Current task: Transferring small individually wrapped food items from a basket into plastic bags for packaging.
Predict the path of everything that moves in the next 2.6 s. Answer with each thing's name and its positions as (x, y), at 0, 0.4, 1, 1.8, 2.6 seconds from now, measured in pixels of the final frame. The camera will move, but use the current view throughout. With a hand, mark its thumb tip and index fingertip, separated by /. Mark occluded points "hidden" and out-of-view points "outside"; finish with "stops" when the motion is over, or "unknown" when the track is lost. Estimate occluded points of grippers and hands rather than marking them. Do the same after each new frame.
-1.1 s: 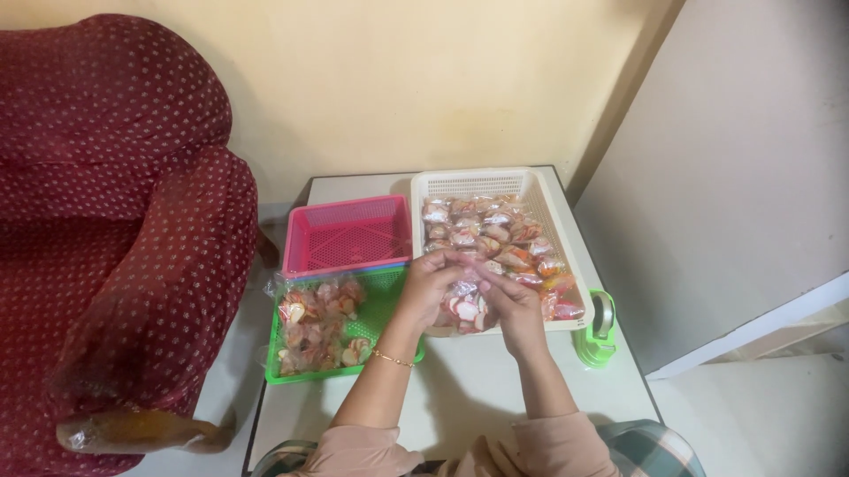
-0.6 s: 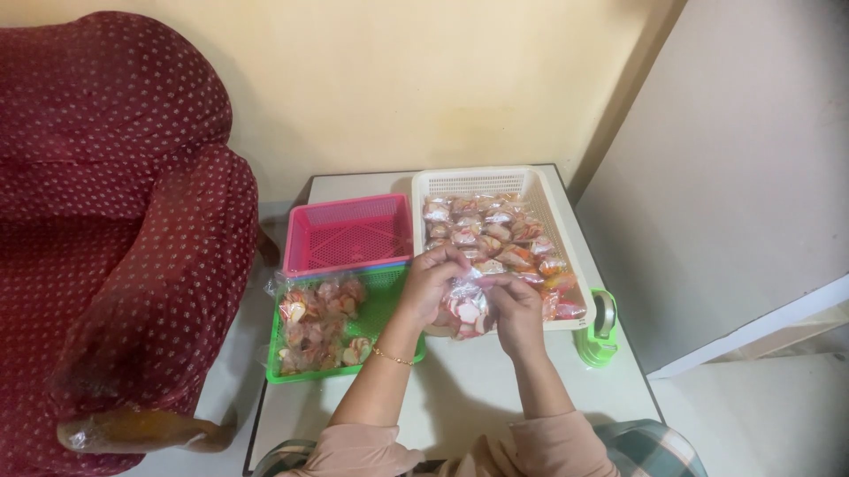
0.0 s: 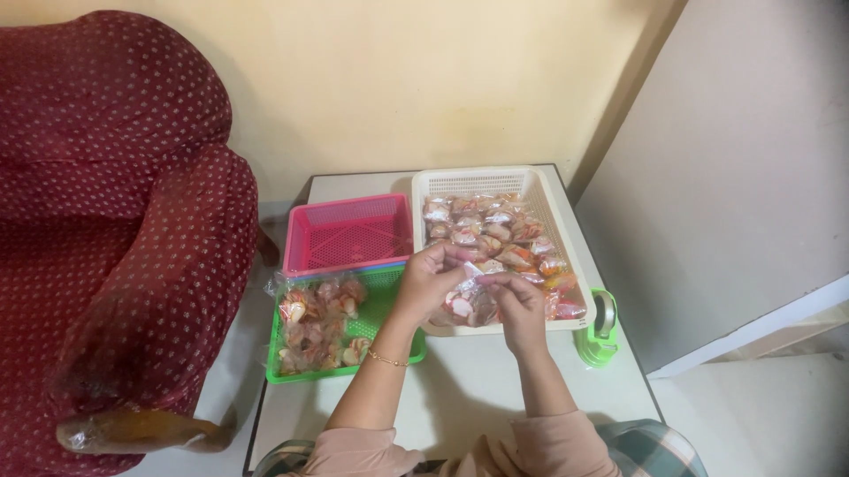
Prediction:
left hand: (470, 273)/(473, 254) (471, 276)/(476, 253) (470, 279)/(469, 265) (475, 288)/(472, 273) (474, 280)/(464, 256)
right hand: (493, 284)/(482, 278) (469, 289)/(475, 275) (479, 279)/(484, 272) (489, 278)/(486, 280) (477, 281)/(472, 276)

